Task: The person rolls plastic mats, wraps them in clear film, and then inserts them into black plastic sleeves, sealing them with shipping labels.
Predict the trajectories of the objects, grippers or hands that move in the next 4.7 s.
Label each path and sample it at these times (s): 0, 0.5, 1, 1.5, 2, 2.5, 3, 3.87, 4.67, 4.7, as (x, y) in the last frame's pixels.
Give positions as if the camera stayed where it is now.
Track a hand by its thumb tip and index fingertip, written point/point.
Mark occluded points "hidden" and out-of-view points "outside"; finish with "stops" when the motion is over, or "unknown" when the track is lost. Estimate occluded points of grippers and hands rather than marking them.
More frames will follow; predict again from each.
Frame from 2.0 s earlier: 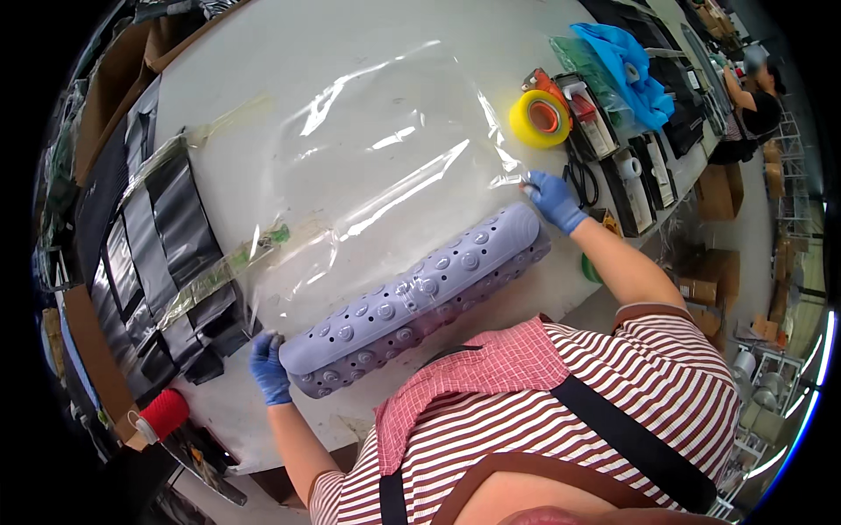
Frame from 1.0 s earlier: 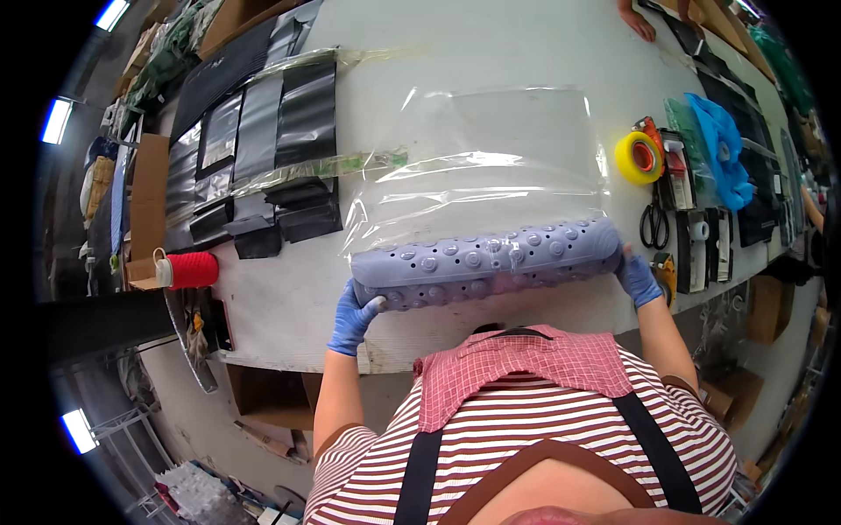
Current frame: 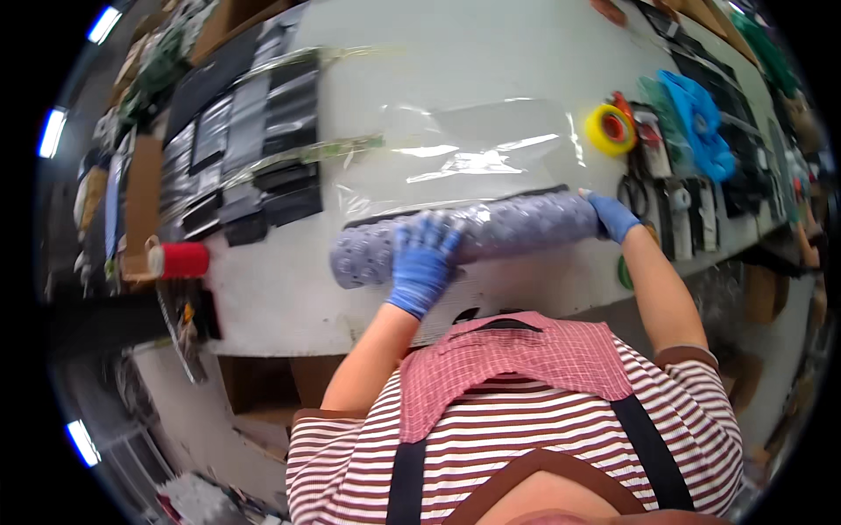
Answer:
rolled lavender bath mat: (470, 235) (467, 208) (457, 210) (452, 190) (469, 234) (463, 215) (465, 223) (459, 206) (465, 234) (465, 239)
clear plastic film: (467, 173) (466, 160) (457, 159) (436, 159) (448, 193) (449, 184) (458, 204) (456, 192) (467, 213) (468, 215)
left hand: (459, 273)/(453, 218) (442, 226)/(445, 180) (462, 237)/(459, 185) (462, 194)/(455, 164) (306, 231)/(290, 233) (349, 224)/(349, 227) (306, 244)/(308, 240) (398, 250)/(391, 190) (499, 230)/(499, 211) (499, 238)/(498, 216)
right hand: (578, 194)/(578, 210) (547, 223)/(533, 238) (529, 225)/(520, 228) (485, 203)/(464, 150) (501, 245)/(480, 197) (490, 232)/(483, 194) (500, 236)/(487, 198) (503, 219)/(492, 160) (505, 179)/(514, 173) (506, 181)/(514, 174)

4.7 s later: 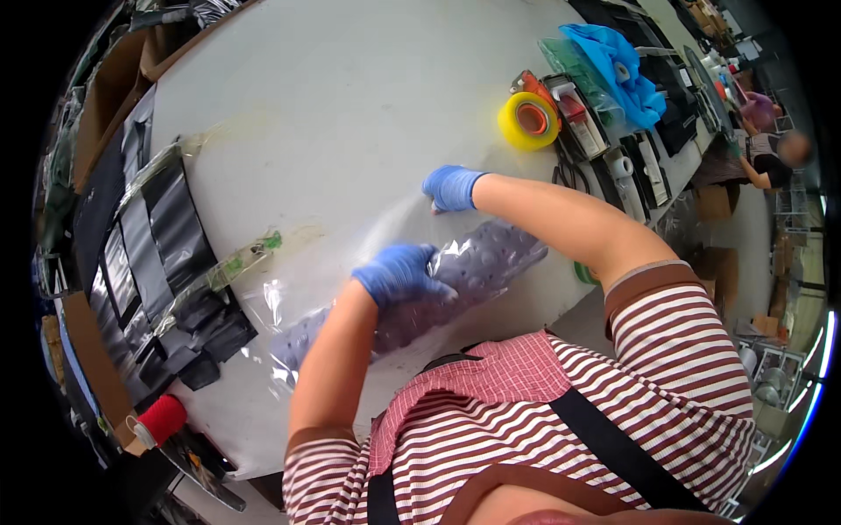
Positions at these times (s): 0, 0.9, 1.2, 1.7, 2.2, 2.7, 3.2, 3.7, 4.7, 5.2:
rolled lavender bath mat: (414, 293) (400, 300) (400, 297) (424, 351) (426, 349) (439, 336) (432, 347) (438, 336) stops
clear plastic film: (407, 269) (392, 291) (396, 289) (416, 347) (417, 342) (428, 333) (430, 343) (434, 331) stops
left hand: (452, 296)/(440, 260) (389, 354)/(359, 293) (362, 360)/(332, 314) (317, 355)/(310, 352) (413, 391)/(381, 343) (415, 393)/(386, 351) (377, 420)/(348, 379) (412, 404)/(371, 355) stops
right hand: (434, 211)/(440, 198) (477, 289)/(436, 233) (480, 286)/(438, 235) (508, 325)/(460, 283) (392, 314)/(385, 313) (431, 327)/(405, 302) (519, 304)/(481, 262) (521, 299)/(494, 261) (448, 273)/(440, 268) (443, 267)/(439, 262)

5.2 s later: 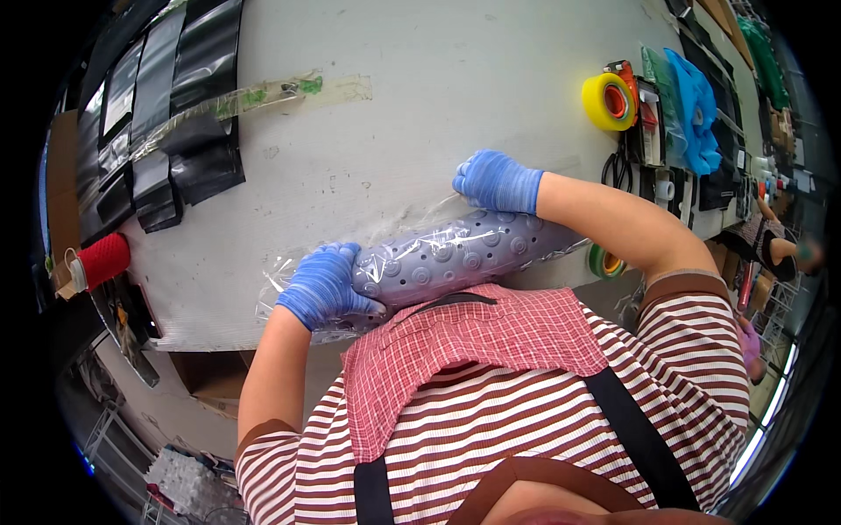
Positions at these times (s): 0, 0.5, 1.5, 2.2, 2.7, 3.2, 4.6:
rolled lavender bath mat: (444, 257) (443, 258) (442, 258) (462, 249) (455, 247) (446, 255) (380, 179)
clear plastic film: (440, 248) (439, 250) (434, 241) (460, 243) (457, 242) (445, 248) (379, 176)
right hand: (470, 193)/(466, 187) (468, 196)/(468, 189) (436, 128)/(438, 125) (557, 368)/(553, 367) (569, 163)/(573, 148) (535, 252)/(512, 191) (504, 203)/(490, 145)

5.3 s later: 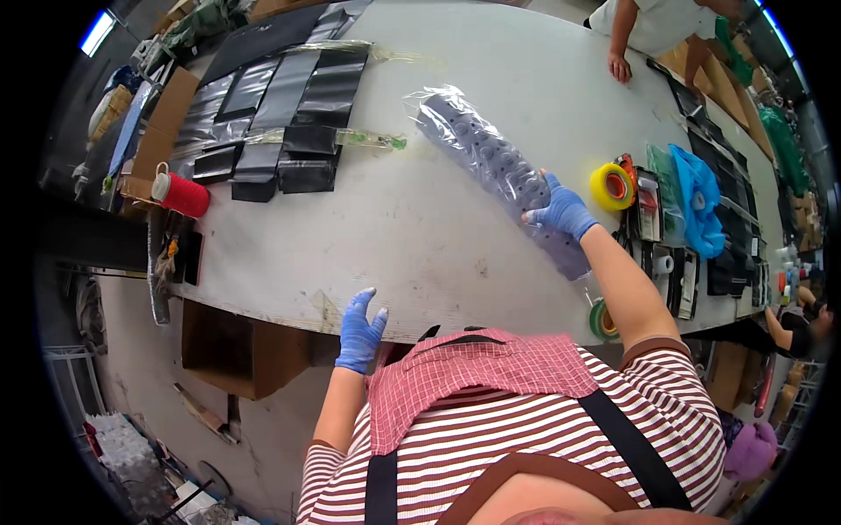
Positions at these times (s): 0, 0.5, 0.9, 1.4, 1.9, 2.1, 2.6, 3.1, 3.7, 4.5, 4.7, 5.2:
rolled lavender bath mat: (506, 173) (514, 201) (541, 202) (544, 214) (550, 227) (548, 218) (547, 214) (549, 215) (551, 216) (523, 203) stops
clear plastic film: (503, 171) (512, 198) (539, 201) (540, 209) (547, 221) (544, 216) (544, 210) (545, 211) (547, 212) (522, 202) stops
black plastic sleeve: (244, 100) (244, 100) (244, 100) (244, 100) (244, 100) (230, 100) (231, 112) (235, 111) (232, 107) (234, 53) (239, 11) (430, 90)
left hand: (384, 310)/(371, 288) (378, 285)/(375, 264) (311, 196)/(308, 178) (243, 125)/(242, 115) (233, 109)/(233, 111) (215, 143)/(216, 143) (234, 175)/(236, 178) (235, 172)/(234, 168) (210, 144)/(215, 140) unknown
right hand: (529, 217)/(549, 171) (531, 230)/(554, 210) (534, 244)/(573, 204) (531, 258)/(574, 223) (533, 264)/(572, 228) (538, 264)/(576, 224) (540, 257)/(577, 217) unknown

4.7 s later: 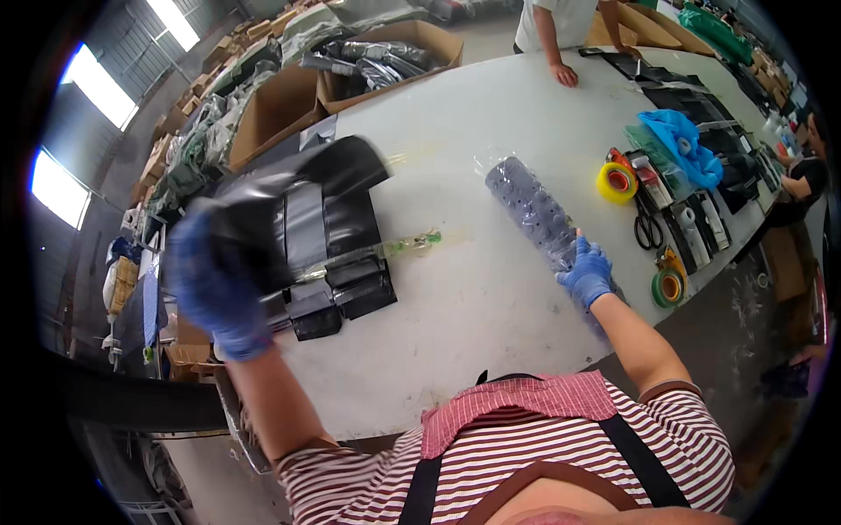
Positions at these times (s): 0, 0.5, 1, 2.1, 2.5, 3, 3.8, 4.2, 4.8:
rolled lavender bath mat: (555, 236) (554, 239) (554, 239) (548, 319) (556, 328) (554, 322) (539, 310) (500, 275) (485, 265)
clear plastic film: (555, 236) (552, 237) (552, 237) (546, 316) (554, 326) (552, 321) (538, 310) (500, 275) (485, 265)
black plastic sleeve: (282, 184) (429, 187) (434, 191) (443, 186) (444, 184) (440, 180) (446, 181) (434, 160) (428, 162)
left hand: (215, 242)/(204, 222) (440, 268)/(439, 261) (427, 254)/(428, 251) (480, 248)/(481, 247) (481, 238)/(482, 239) (484, 252)/(485, 249) (474, 270)/(474, 271) (453, 227)/(452, 226) (454, 235)/(456, 239)
right hand: (557, 275)/(578, 228) (456, 277)/(467, 259) (529, 225)/(545, 209) (555, 344)/(561, 294) (559, 342)/(561, 296) (555, 311)/(542, 299) (554, 301)/(538, 294) (488, 247)/(508, 230) (501, 210)/(501, 210)

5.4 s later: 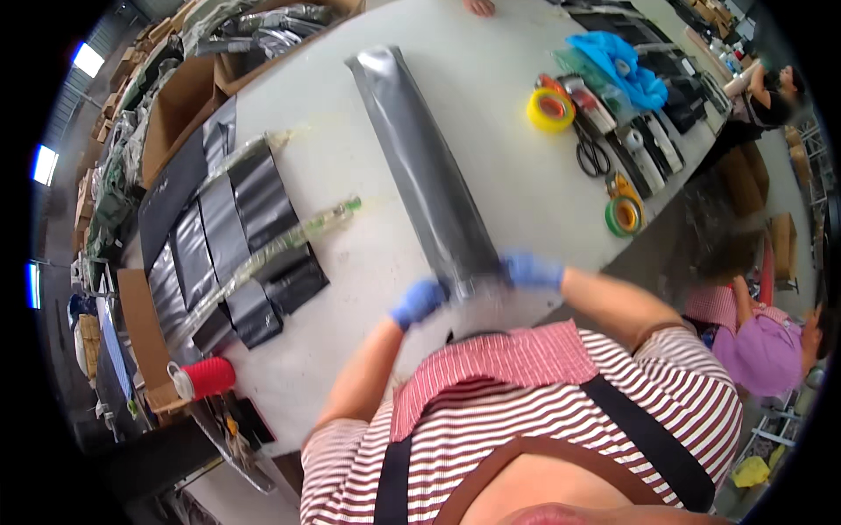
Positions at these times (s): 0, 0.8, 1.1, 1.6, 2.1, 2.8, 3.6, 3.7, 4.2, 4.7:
black plastic sleeve: (427, 177) (439, 178) (397, 197) (384, 194) (387, 200) (457, 180) (432, 153) (447, 150) (425, 152) (446, 177)
small printed card: hidden (579, 95) (579, 95) (579, 95) (576, 95) (536, 300) hidden hidden hidden hidden
left hand: (452, 293)/(457, 292) (427, 291)/(425, 293) (421, 319)/(421, 313) (420, 331)/(419, 318) (427, 327)/(428, 316) (478, 282)/(481, 265) (486, 271)/(485, 265) (506, 261)/(507, 256) (487, 271)/(487, 263) (474, 273)/(466, 273)
right hand: (499, 271)/(493, 267) (509, 269)/(506, 267) (610, 185)/(605, 185) (571, 120)/(568, 121) (567, 115)/(567, 115) (513, 294)/(511, 296) (476, 221)/(466, 212) (500, 207)/(489, 193) (444, 228)/(442, 208) (492, 299)/(495, 285)

